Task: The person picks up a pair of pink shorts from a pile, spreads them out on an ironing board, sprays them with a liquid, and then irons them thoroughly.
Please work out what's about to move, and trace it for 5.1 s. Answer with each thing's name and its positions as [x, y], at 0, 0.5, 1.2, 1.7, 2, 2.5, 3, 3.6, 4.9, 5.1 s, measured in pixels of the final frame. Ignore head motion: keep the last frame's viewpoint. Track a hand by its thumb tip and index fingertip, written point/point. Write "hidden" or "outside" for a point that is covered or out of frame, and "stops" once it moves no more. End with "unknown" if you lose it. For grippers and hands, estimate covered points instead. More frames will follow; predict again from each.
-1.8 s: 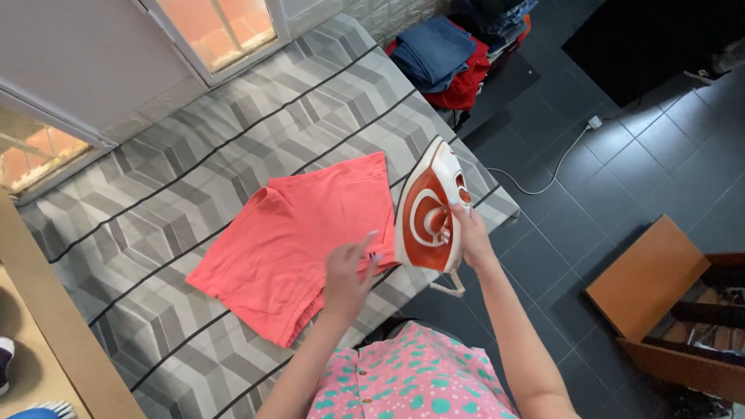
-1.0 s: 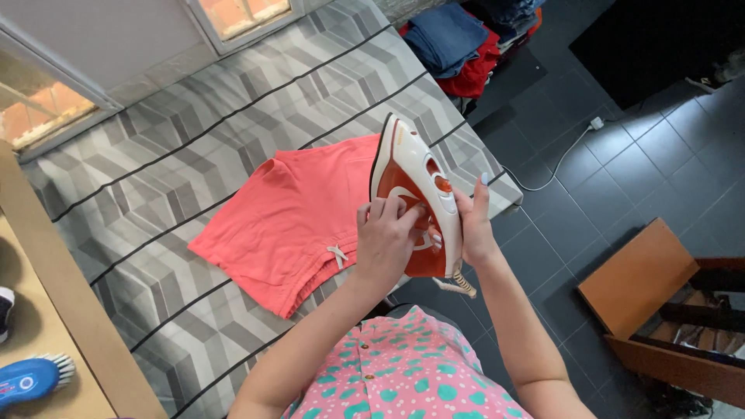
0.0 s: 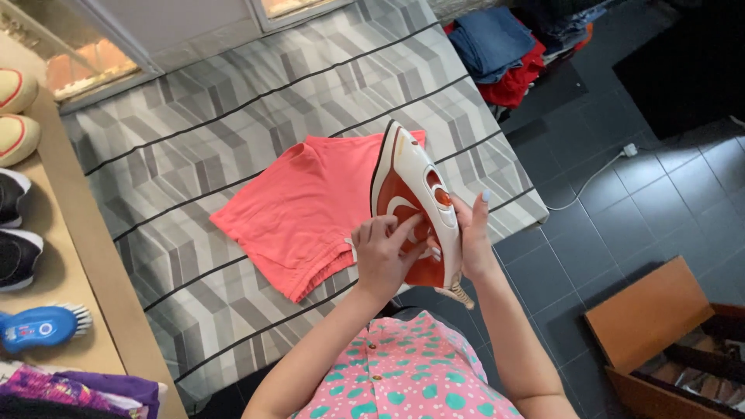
white and orange steam iron: [414, 206] [391, 222] [331, 205] [321, 204] [325, 211] [321, 183] [310, 184] [314, 194] [427, 205] [422, 200]
left hand: [426, 238]/[412, 225] [390, 247]/[374, 232] [299, 287]/[292, 294] [301, 231]/[281, 211] [308, 234]/[285, 211] [312, 241]/[285, 216] [316, 246]/[285, 217] stops
right hand: [483, 192]/[425, 206] [407, 210]/[400, 218] [316, 198]/[327, 199] [309, 195]/[322, 195] [313, 204]/[328, 205] [308, 183]/[326, 181] [301, 181]/[316, 179] [302, 192]/[319, 189] [472, 185]/[456, 206] [474, 185]/[457, 205]

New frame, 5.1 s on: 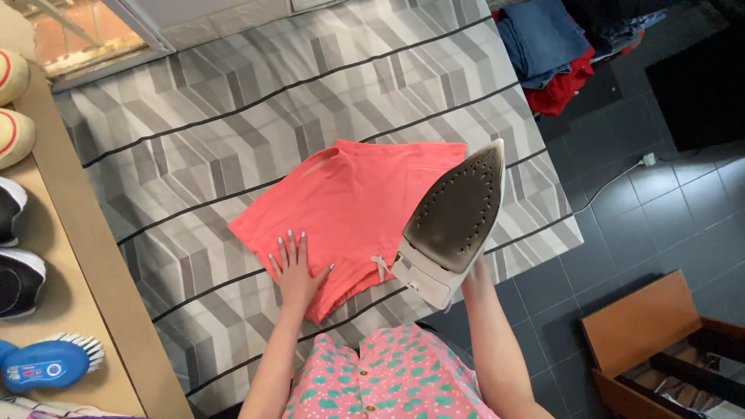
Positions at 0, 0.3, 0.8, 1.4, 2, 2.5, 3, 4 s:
white and orange steam iron: [452, 226] [453, 224] [384, 229] [362, 225] [356, 224] [371, 203] [378, 185] [384, 215]
left hand: [334, 266]/[304, 234] [332, 266]/[303, 234] [306, 225]/[295, 202] [301, 218]/[281, 198] [340, 254]/[303, 224] [340, 260]/[302, 229] [339, 262]/[302, 230] [344, 210]/[335, 188]
right hand: [511, 218]/[489, 236] [497, 211]/[477, 228] [366, 232]/[382, 207] [339, 225]/[361, 207] [339, 226]/[359, 209] [354, 213]/[373, 200] [357, 201]/[376, 187] [373, 205]/[391, 204]

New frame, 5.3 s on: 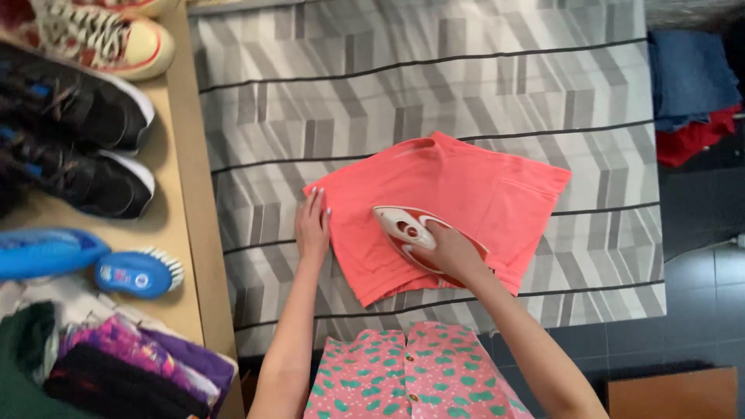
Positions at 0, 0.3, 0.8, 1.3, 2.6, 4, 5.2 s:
white and orange steam iron: [425, 240] [389, 235] [395, 218] [381, 232] [403, 238] [427, 227] [400, 229]
left hand: [326, 209]/[320, 189] [324, 201]/[312, 188] [317, 213]/[307, 198] [379, 298]/[385, 276] [385, 299]/[398, 283] [359, 217]/[356, 193] [378, 299]/[387, 280]
right hand: [409, 245]/[425, 228] [374, 252]/[387, 235] [378, 239]/[392, 217] [367, 241]/[382, 222] [392, 233]/[413, 218] [404, 222]/[417, 194] [388, 223]/[395, 195]

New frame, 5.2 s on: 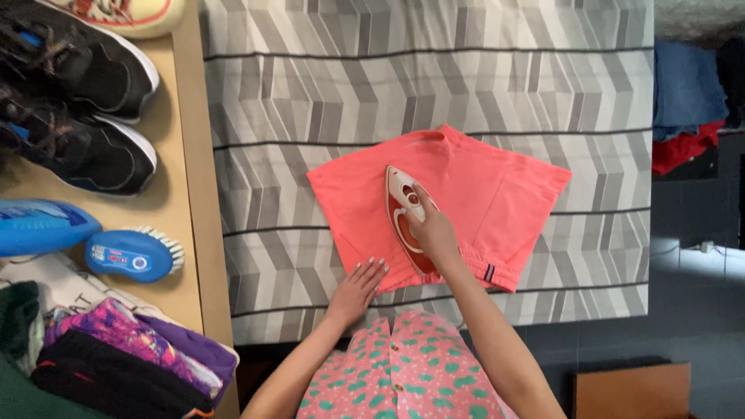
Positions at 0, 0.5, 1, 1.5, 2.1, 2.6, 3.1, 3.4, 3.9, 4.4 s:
white and orange steam iron: [413, 219] [407, 229] [414, 199] [376, 216] [410, 204] [428, 203] [382, 203] [429, 193] [436, 202] [440, 205]
left hand: [379, 288]/[389, 270] [379, 288]/[387, 272] [376, 286]/[379, 269] [377, 282]/[346, 243] [364, 236]/[346, 219] [353, 223]/[324, 190] [314, 176]/[308, 176] [314, 179]/[309, 178] [346, 191]/[339, 167] [351, 192]/[344, 168]
right hand: [402, 212]/[409, 184] [400, 223]/[406, 195] [389, 202]/[396, 170] [352, 219]/[353, 188] [387, 199]/[392, 165] [403, 201]/[409, 171] [367, 201]/[361, 171] [406, 190]/[411, 156] [419, 197]/[435, 169] [419, 200]/[435, 172]

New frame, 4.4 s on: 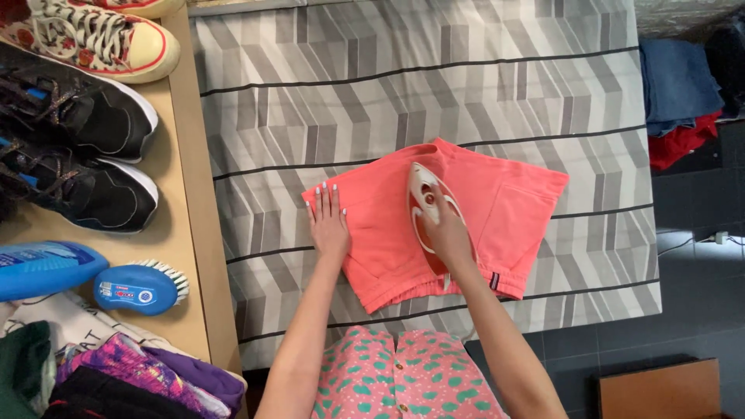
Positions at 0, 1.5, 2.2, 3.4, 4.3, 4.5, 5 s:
white and orange steam iron: [436, 218] [593, 277] [656, 224] [623, 272] stops
pink shorts: [433, 223] [433, 223] [433, 223] [442, 222] [440, 265] [423, 203] [409, 196]
left hand: [349, 210]/[340, 187] [396, 251]/[388, 227] [418, 262]/[402, 238] [362, 295]/[374, 275] [334, 201]/[332, 192] [328, 189]/[314, 177] [333, 237]/[327, 247]
right hand: [414, 214]/[429, 185] [581, 279]/[583, 252] [655, 241]/[687, 236] [522, 290]/[515, 267] [572, 175]/[576, 166] [525, 170]/[540, 157] [506, 240]/[509, 247]

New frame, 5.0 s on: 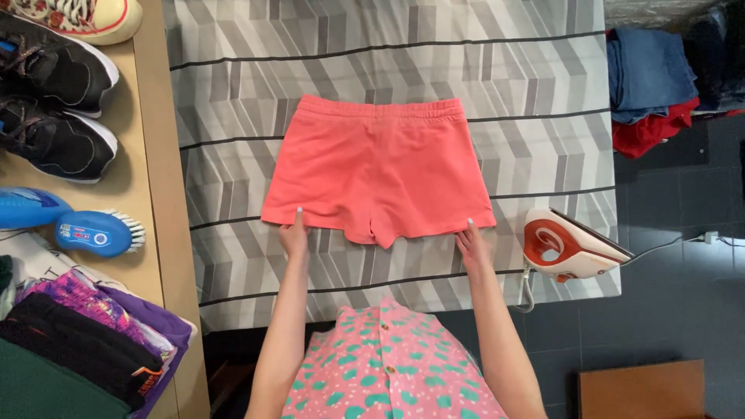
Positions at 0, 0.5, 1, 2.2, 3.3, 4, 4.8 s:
white and orange steam iron: [568, 246] [568, 246] [568, 246] [568, 246] [551, 230] [417, 240] [428, 227]
pink shorts: [377, 172] [382, 170] [378, 171] [379, 190] stops
left hand: [301, 208]/[297, 220] [304, 202]/[289, 209] [360, 220]/[354, 218] [400, 238]/[399, 216] [360, 212]/[364, 192] [366, 208]/[364, 184] [366, 207]/[364, 183]
right hand: [469, 218]/[475, 227] [485, 204]/[495, 205] [479, 211]/[486, 210] [425, 217]/[429, 197] [530, 245]/[550, 239] [400, 238]/[407, 235] [414, 229]/[418, 228]

